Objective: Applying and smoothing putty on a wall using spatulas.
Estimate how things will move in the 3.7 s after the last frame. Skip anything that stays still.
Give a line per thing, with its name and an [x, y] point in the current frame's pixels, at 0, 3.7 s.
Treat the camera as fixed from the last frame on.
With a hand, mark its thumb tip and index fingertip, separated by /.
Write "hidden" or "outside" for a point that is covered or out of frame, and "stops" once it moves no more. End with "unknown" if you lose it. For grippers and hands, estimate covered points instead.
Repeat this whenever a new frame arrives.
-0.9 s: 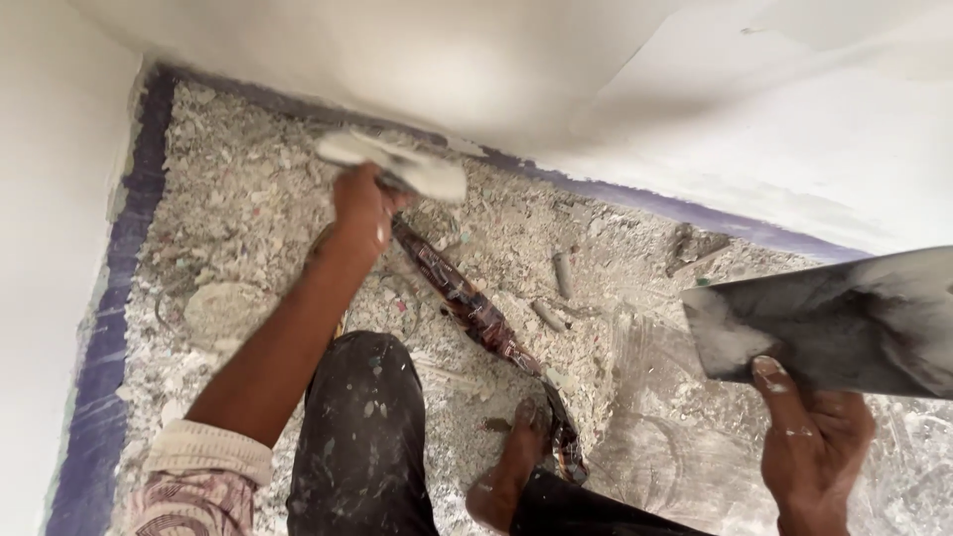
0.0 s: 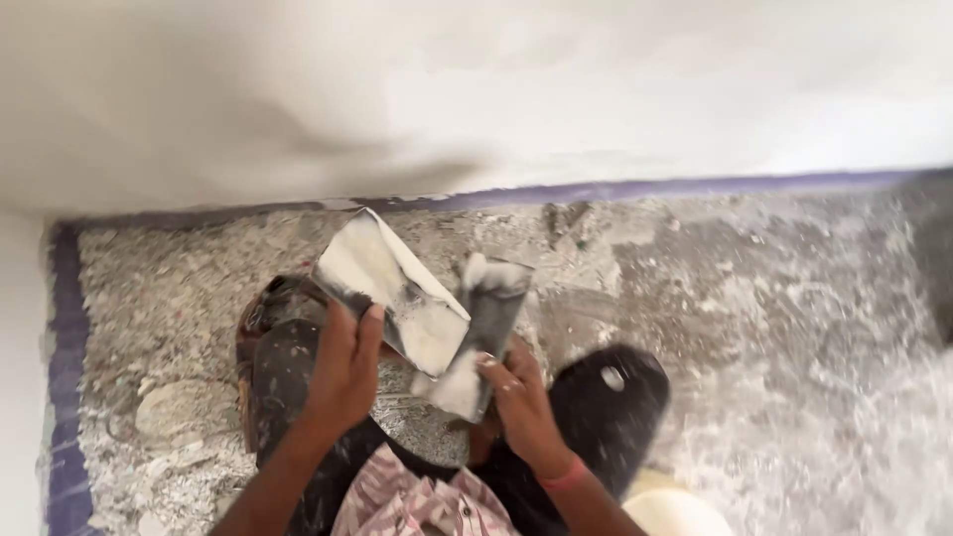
wide metal putty spatula: [392, 290] [506, 355]
dark steel putty spatula: [481, 335] [555, 345]
left hand: [373, 314]/[367, 299] [484, 344]/[503, 349]
right hand: [486, 355]/[479, 348] [549, 349]/[552, 338]

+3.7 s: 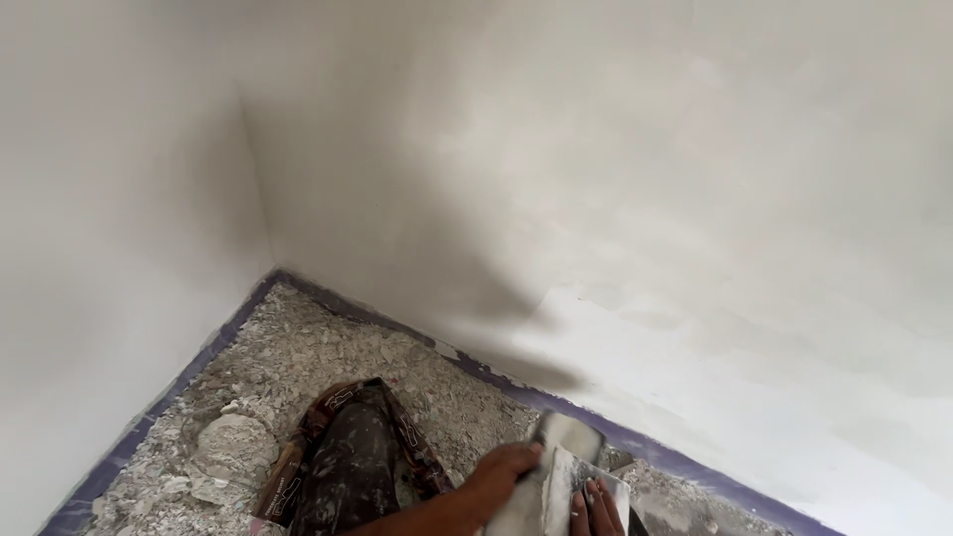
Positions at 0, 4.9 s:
dark steel putty spatula: [585, 499] [809, 343]
right hand: [578, 501]/[585, 490] [767, 353]/[819, 352]

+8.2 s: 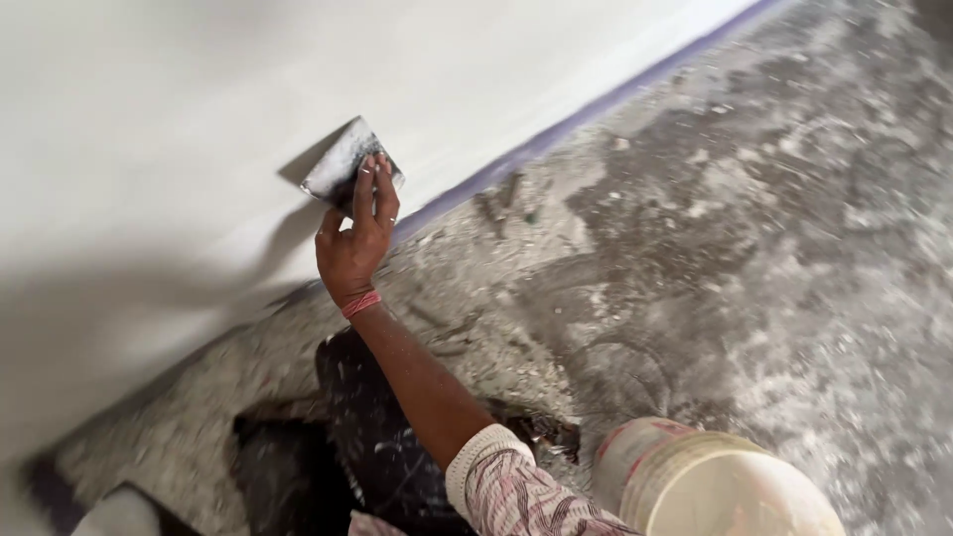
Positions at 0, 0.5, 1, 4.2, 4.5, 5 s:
wide metal putty spatula: hidden hidden [200, 433] hidden outside outside
dark steel putty spatula: [351, 168] [46, 433] [314, 414] [85, 305] [171, 469] outside
right hand: [349, 207]/[367, 156] [121, 442]/[71, 426] [335, 416]/[279, 423] [121, 358]/[126, 308] [202, 499]/[187, 495] outside

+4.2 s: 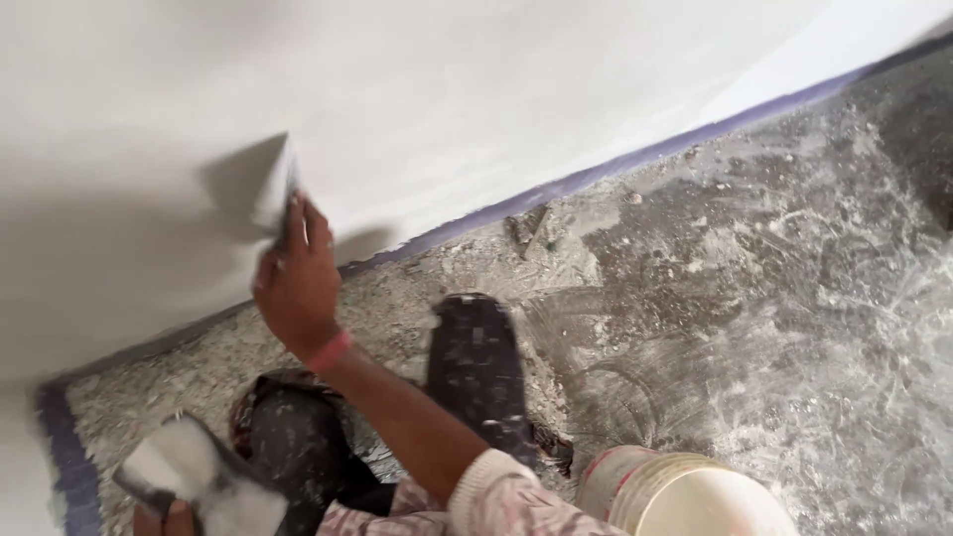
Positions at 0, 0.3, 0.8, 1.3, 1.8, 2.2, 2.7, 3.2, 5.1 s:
wide metal putty spatula: hidden [255, 454] [243, 402] [268, 395] [359, 376] [258, 445] [222, 485] [196, 519] [215, 498]
dark steel putty spatula: [280, 191] [320, 332] [310, 407] [394, 344] [419, 302] [493, 173] [382, 186] [250, 267] [555, 158]
right hand: [285, 242]/[310, 200] [337, 364]/[327, 356] [315, 436]/[296, 391] [412, 376]/[401, 346] [424, 315]/[427, 304] [482, 196]/[483, 182] [363, 209]/[383, 186] [263, 294]/[272, 264] [534, 182]/[554, 160]

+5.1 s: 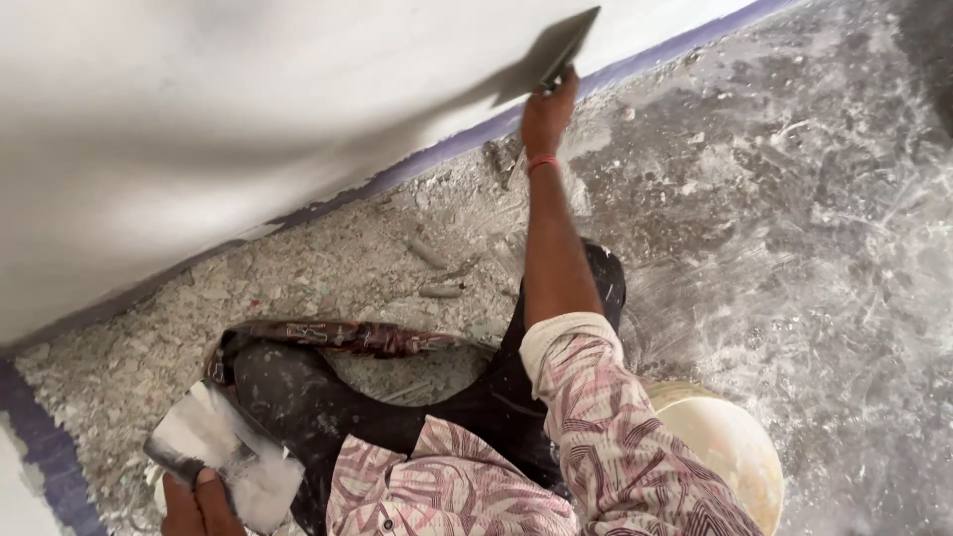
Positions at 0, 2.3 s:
dark steel putty spatula: [564, 52] [385, 401]
right hand: [538, 84]/[564, 54] [375, 427]/[368, 387]

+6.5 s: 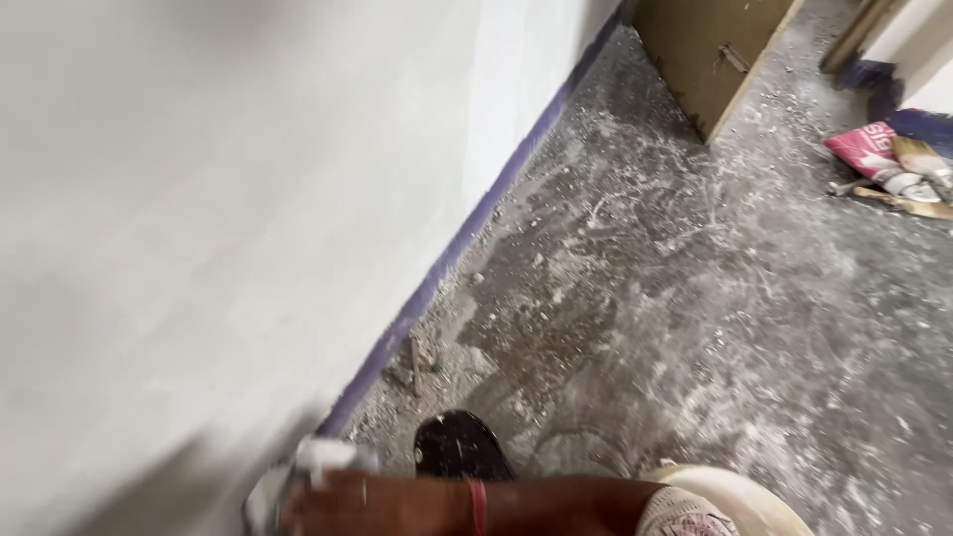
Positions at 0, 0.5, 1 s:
dark steel putty spatula: [331, 469] [579, 471] outside
right hand: [361, 494]/[324, 459] [598, 475]/[572, 459] outside

